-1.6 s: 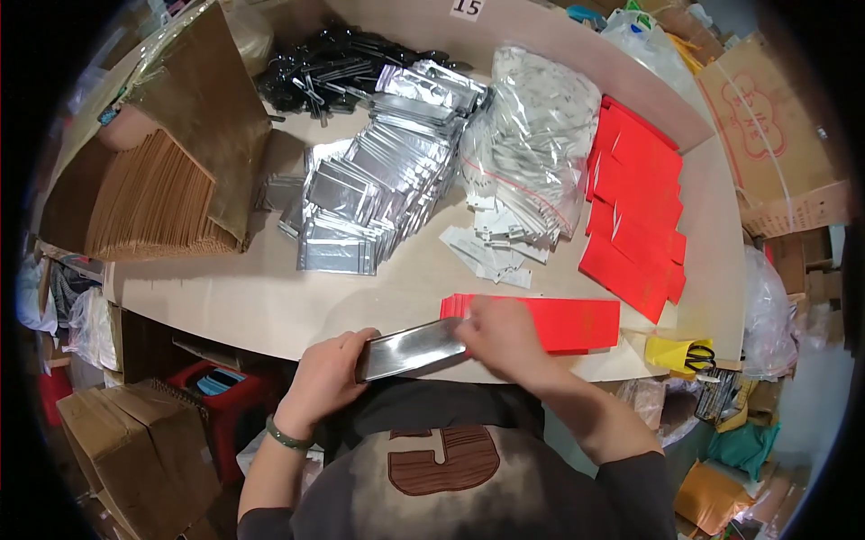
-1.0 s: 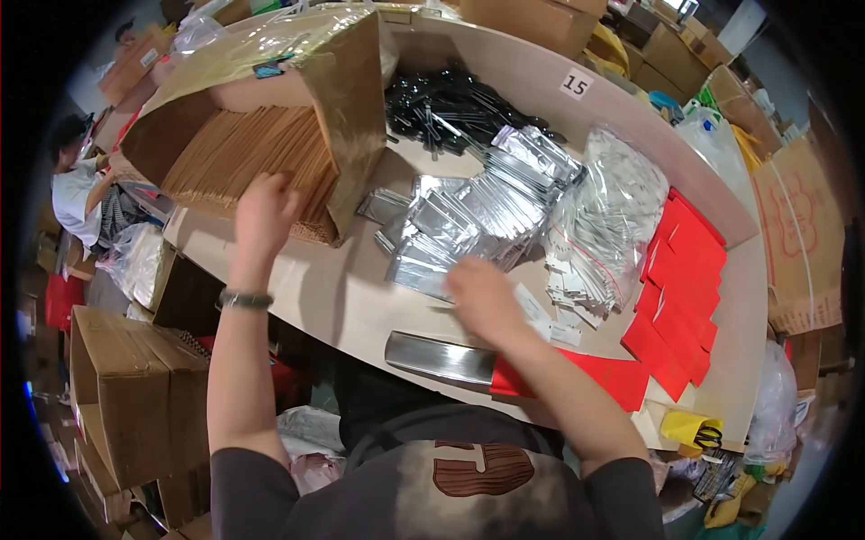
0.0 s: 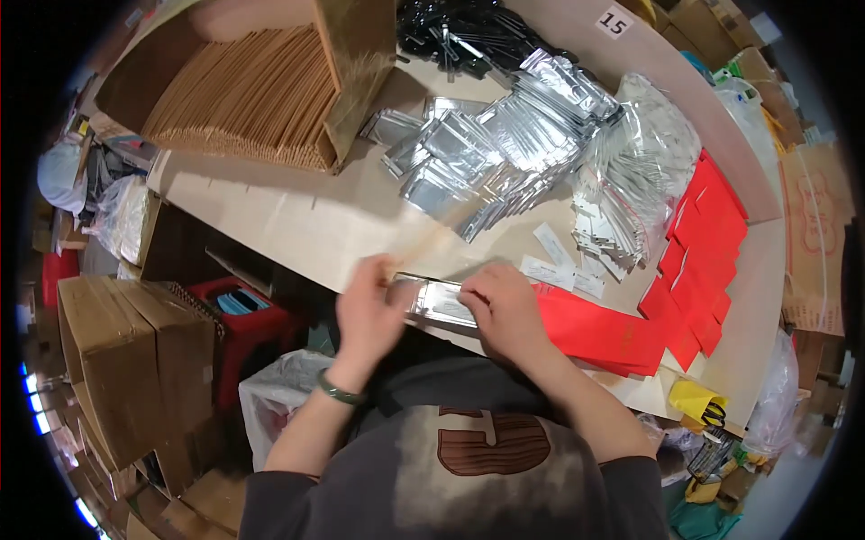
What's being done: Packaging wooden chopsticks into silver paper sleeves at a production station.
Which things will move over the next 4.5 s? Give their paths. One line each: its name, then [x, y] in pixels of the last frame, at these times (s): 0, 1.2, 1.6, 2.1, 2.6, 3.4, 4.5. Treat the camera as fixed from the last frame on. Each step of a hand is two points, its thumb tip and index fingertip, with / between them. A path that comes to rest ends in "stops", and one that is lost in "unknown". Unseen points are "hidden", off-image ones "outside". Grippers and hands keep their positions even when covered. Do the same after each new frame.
curved metal guide: [435, 308] [470, 301] [588, 382] [490, 320] [449, 296] stops
red paper sleeve: [584, 328] [590, 331] [668, 330] stops
red paper sleeve: hidden hidden [614, 337] [624, 333] [590, 335] stops
left hand: [405, 283]/[387, 259] [453, 312]/[472, 267] [517, 388]/[537, 353] [443, 335]/[464, 291] [310, 147]/[300, 127] [268, 120]/[269, 113] [492, 325]/[494, 281]
right hand: [463, 298]/[468, 296] [500, 335]/[505, 310] [545, 354]/[558, 323] [529, 317]/[540, 322] [554, 246]/[555, 240] [445, 228]/[450, 227] [494, 324]/[504, 290]

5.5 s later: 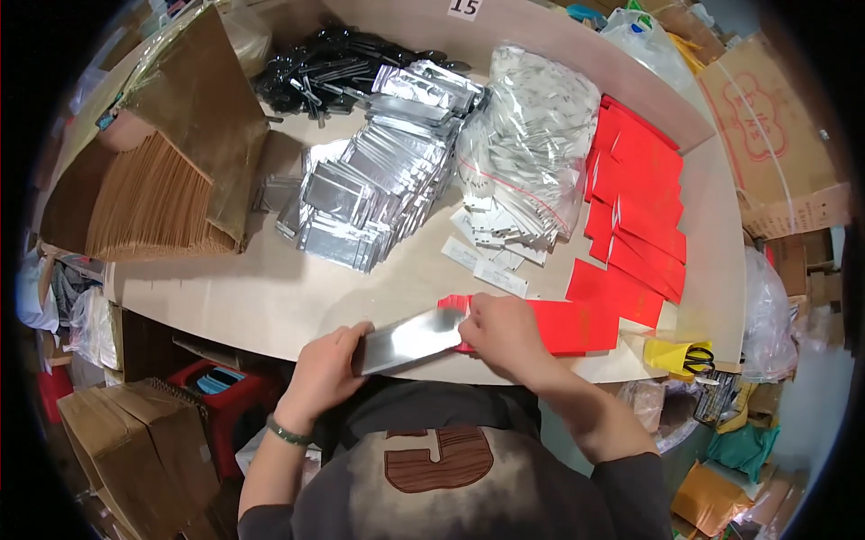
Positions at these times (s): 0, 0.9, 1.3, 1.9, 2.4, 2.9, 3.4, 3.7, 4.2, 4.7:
curved metal guide: [411, 340] [367, 325] [367, 325] [367, 325] [417, 315] [422, 292] [395, 338] [372, 331] stops
red paper sleeve: [557, 325] [514, 324] [514, 324] [505, 329] [612, 286] [618, 292] stops
red paper sleeve: hidden hidden hidden hidden hidden [555, 326] [517, 321] stops
pair of wooden chopsticks: hidden hidden [150, 189] [380, 324] hidden hidden hidden hidden hidden hidden
silver foil packet with white sachet: hidden [342, 237] [346, 312] [378, 316] hidden hidden hidden hidden hidden hidden
silver foil packet with white sachet: hidden hidden hidden hidden hidden hidden hidden hidden [327, 215] [367, 333]
left hand: [366, 367]/[369, 324] [208, 217]/[208, 213] [166, 241]/[170, 239] [376, 326]/[370, 313] [362, 349]/[356, 322] [397, 364]/[393, 331] [383, 352]/[383, 304] [225, 251]/[212, 232] [208, 220]/[209, 214] [288, 344]/[292, 337]
right hand: [459, 321]/[470, 324] [357, 268]/[361, 264] [373, 316]/[365, 302] [425, 357]/[427, 331] [517, 303]/[524, 291] [463, 338]/[483, 328] [427, 301]/[436, 299] [458, 250]/[458, 245] [333, 249]/[334, 238] [406, 358]/[412, 326]

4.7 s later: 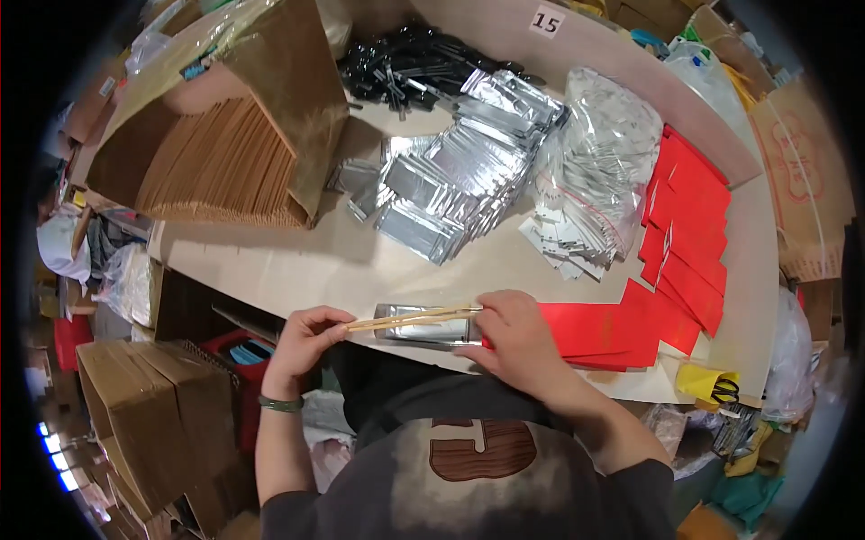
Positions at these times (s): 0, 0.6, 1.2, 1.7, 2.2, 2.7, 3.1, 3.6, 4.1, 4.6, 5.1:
curved metal guide: [427, 328] [427, 328] [564, 373] [452, 354] [449, 344] [433, 325] stops
red paper sleeve: [568, 329] [568, 344] [666, 321] stops
red paper sleeve: hidden hidden [606, 337] [579, 340] [579, 323] [568, 344] [568, 344] [568, 344] [568, 344] [553, 340] [584, 338]
pair of wooden chopsticks: hidden hidden hidden hidden hidden hidden hidden [226, 163] [340, 224] [437, 332] hidden
silver foil packet with white sachet: [432, 325] [462, 323] hidden hidden hidden hidden hidden hidden hidden hidden hidden
silver foil packet with white sachet: hidden hidden hidden hidden hidden hidden hidden [427, 189] [392, 254] [436, 330] hidden
left hand: [347, 325]/[351, 319] [467, 350]/[468, 298] [498, 400]/[513, 369] [439, 373]/[460, 327] [425, 368]/[436, 313] [297, 219]/[286, 198] [284, 192]/[286, 187] [256, 225]/[258, 219] [324, 296]/[328, 288] [398, 334]/[394, 328] [451, 351]/[450, 296]
right hand: [466, 354]/[478, 324] [486, 348]/[480, 315] [527, 355]/[539, 333] [479, 348]/[490, 345] [488, 327]/[496, 328] [505, 240]/[511, 230] [424, 220]/[428, 216] [421, 218]/[425, 216] [415, 283]/[416, 275] [480, 361]/[485, 334] [488, 348]/[478, 322]

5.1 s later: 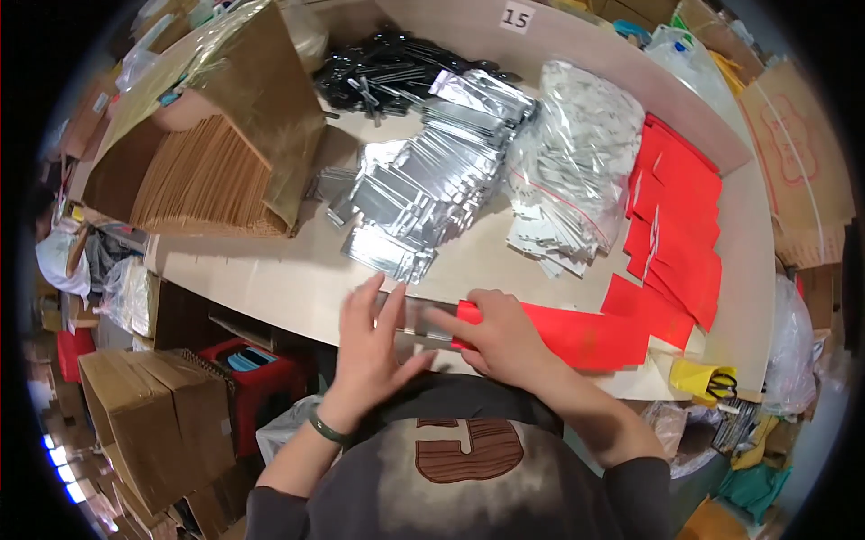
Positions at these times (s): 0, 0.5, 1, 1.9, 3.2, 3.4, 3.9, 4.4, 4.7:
curved metal guide: [416, 319] [550, 395] [439, 343] [387, 334] [387, 334] [387, 334] [387, 334] [427, 289] [544, 387]
red paper sleeve: [551, 333] [646, 306] [646, 306] [646, 306] hidden hidden hidden hidden hidden
red paper sleeve: hidden [584, 335] [580, 335] [531, 338] [531, 338] [531, 338] [526, 337] [669, 308] [669, 308]
pair of wooden chopsticks: hidden hidden hidden hidden [270, 221] [372, 291] [418, 319] hidden hidden
silver foil packet with white sachet: hidden hidden hidden hidden [401, 270] [377, 338] [421, 313] hidden hidden
left hand: [425, 350]/[417, 296] [479, 409]/[496, 372] [400, 362]/[401, 325] [394, 272]/[409, 236] [253, 291]/[260, 284] [315, 328]/[319, 328] [405, 324]/[401, 309] [400, 333]/[385, 309] [482, 402]/[489, 373]
right hand: [462, 346]/[450, 320] [511, 374]/[512, 337] [486, 332]/[500, 335] [497, 228]/[491, 216] [432, 286]/[424, 277] [409, 342]/[400, 333] [463, 356]/[465, 328] [583, 293]/[597, 284] [499, 354]/[514, 329]

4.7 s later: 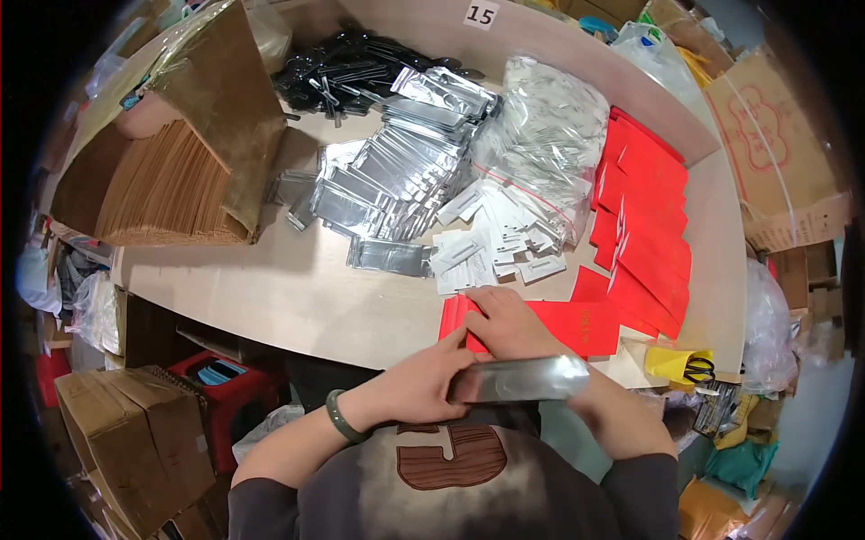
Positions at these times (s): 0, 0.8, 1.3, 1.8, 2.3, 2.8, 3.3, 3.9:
curved metal guide: [518, 381] [352, 335] [352, 335] [352, 335] [352, 335] [397, 297] [419, 304] [388, 329]
red paper sleeve: [554, 325] [554, 325] [554, 325] [512, 327] [501, 331] [640, 290] stops
red paper sleeve: hidden hidden hidden hidden hidden [532, 328] [556, 325] [505, 323]
pair of wooden chopsticks: hidden hidden hidden [310, 310] [382, 314] hidden hidden hidden
silver foil packet with white sachet: hidden hidden [383, 256] [371, 339] [381, 310] hidden hidden hidden
left hand: [456, 400]/[461, 371] [310, 307]/[296, 266] [219, 209]/[220, 207] [245, 331]/[251, 332] [373, 325]/[366, 300] [382, 359]/[371, 332] [392, 348]/[379, 312] [368, 337]/[359, 282]
right hand: [470, 351]/[484, 325] [478, 258]/[473, 245] [408, 271]/[404, 262] [431, 357]/[434, 337] [426, 354]/[426, 322] [557, 306]/[567, 286] [468, 329]/[489, 329] [554, 270]/[549, 263]

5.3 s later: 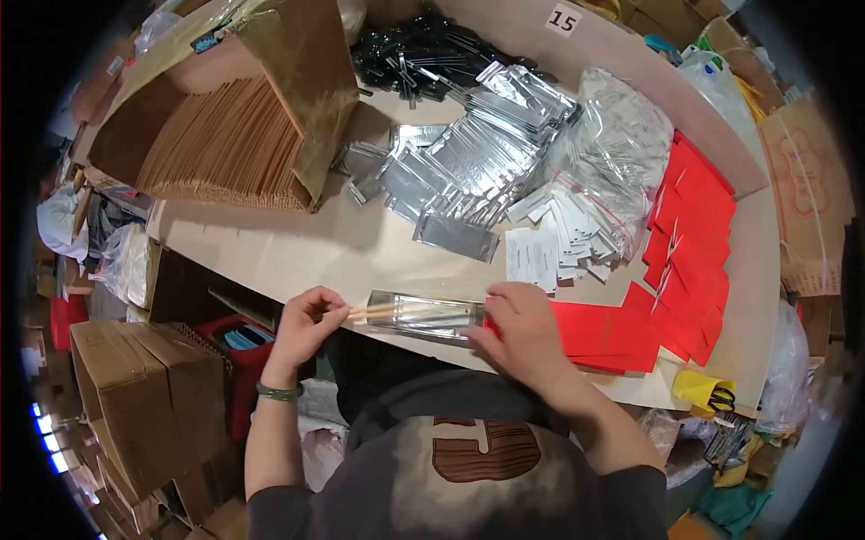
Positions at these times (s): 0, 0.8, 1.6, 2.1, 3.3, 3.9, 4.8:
curved metal guide: [424, 317] [469, 283] [464, 346] [477, 333] [461, 335] [428, 321] [428, 321]
red paper sleeve: [570, 332] [694, 306] stops
red paper sleeve: hidden [584, 336] [591, 340] [604, 338] [577, 323] [563, 335] [562, 336]
left hand: [342, 310]/[342, 311] [429, 333]/[421, 306] [433, 358]/[453, 321] [430, 355]/[447, 318] [435, 352]/[455, 310] [258, 165]/[254, 156] [367, 317]/[373, 310]
right hand: [471, 337]/[485, 314] [596, 311]/[601, 281] [502, 332]/[512, 333] [523, 327]/[532, 331] [496, 336]/[507, 336] [498, 245]/[507, 241] [475, 357]/[482, 331]

